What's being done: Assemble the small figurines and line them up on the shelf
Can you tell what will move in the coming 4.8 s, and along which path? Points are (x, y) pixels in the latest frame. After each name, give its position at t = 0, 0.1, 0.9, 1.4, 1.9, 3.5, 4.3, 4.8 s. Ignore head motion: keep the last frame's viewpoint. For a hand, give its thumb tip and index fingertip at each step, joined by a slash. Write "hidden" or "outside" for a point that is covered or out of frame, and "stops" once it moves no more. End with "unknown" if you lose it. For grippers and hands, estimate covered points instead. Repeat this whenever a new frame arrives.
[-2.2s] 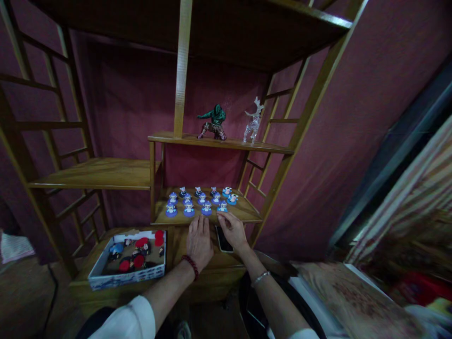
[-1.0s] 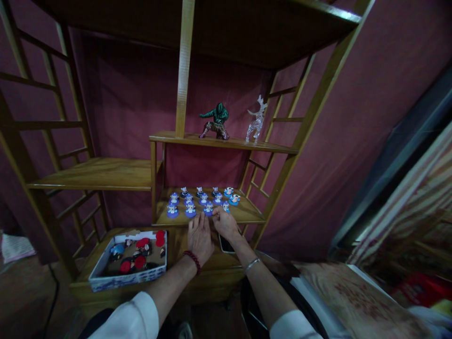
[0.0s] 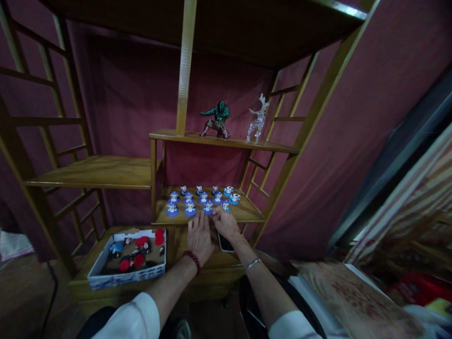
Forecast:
left hand: (207, 238)/(207, 216) (207, 238)/(206, 215) (207, 240)/(206, 215) (206, 242)/(206, 217) (203, 249)/(207, 225) unknown
right hand: (218, 217)/(213, 214) (218, 217)/(213, 214) (217, 218)/(213, 214) (218, 219)/(215, 215) (211, 226)/(209, 224) (141, 257)/(136, 258) (139, 262)/(136, 258) (139, 261)/(134, 256)

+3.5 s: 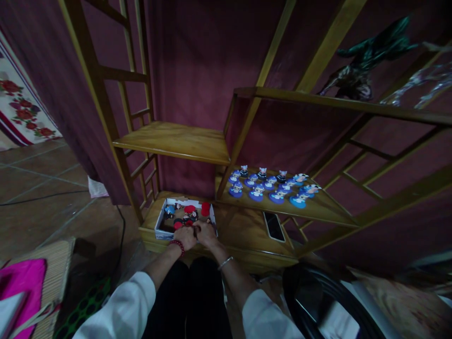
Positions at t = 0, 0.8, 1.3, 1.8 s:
right hand: (197, 228)/(191, 227) (193, 230)/(189, 226) (192, 229)/(187, 223) (190, 228)/(185, 220)

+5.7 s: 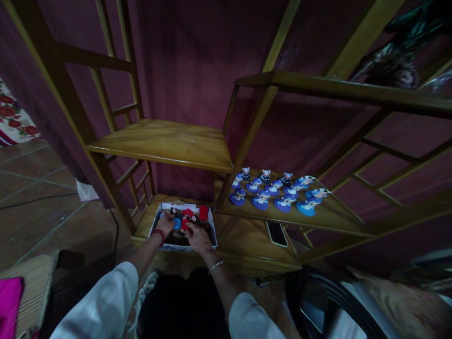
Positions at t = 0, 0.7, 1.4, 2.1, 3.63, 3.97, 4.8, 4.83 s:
round blue figurine base: (177, 224) (182, 231) (182, 230) (173, 232) hidden hidden (178, 234) (178, 234)
small white and blue figurine: hidden hidden hidden hidden hidden (170, 218) (181, 223) (181, 223)
left hand: (174, 222)/(174, 218) (182, 222)/(185, 224) (180, 229)/(180, 228) (169, 236)/(171, 229) (173, 234)/(172, 238) (171, 235)/(173, 236) (172, 234)/(175, 232) (173, 234)/(175, 232)
right hand: (187, 231)/(185, 224) (188, 229)/(184, 225) (187, 225)/(182, 225) (175, 227)/(172, 225) (164, 224)/(161, 217) (165, 223)/(170, 219) (180, 217)/(179, 222) (180, 217)/(179, 222)

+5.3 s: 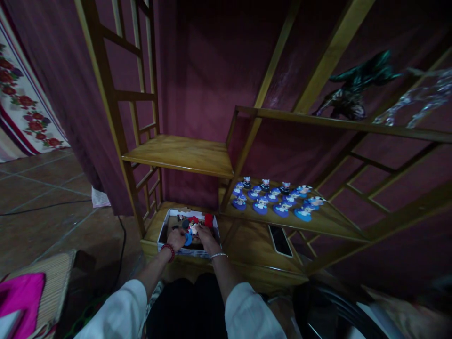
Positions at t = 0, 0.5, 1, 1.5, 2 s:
round blue figurine base: (188, 239) (192, 239) (193, 239) (196, 241) (196, 243)
left hand: (185, 238)/(189, 236) (189, 236)/(191, 232) (190, 240)/(192, 232) (195, 242)/(198, 232) (196, 234)/(196, 231)

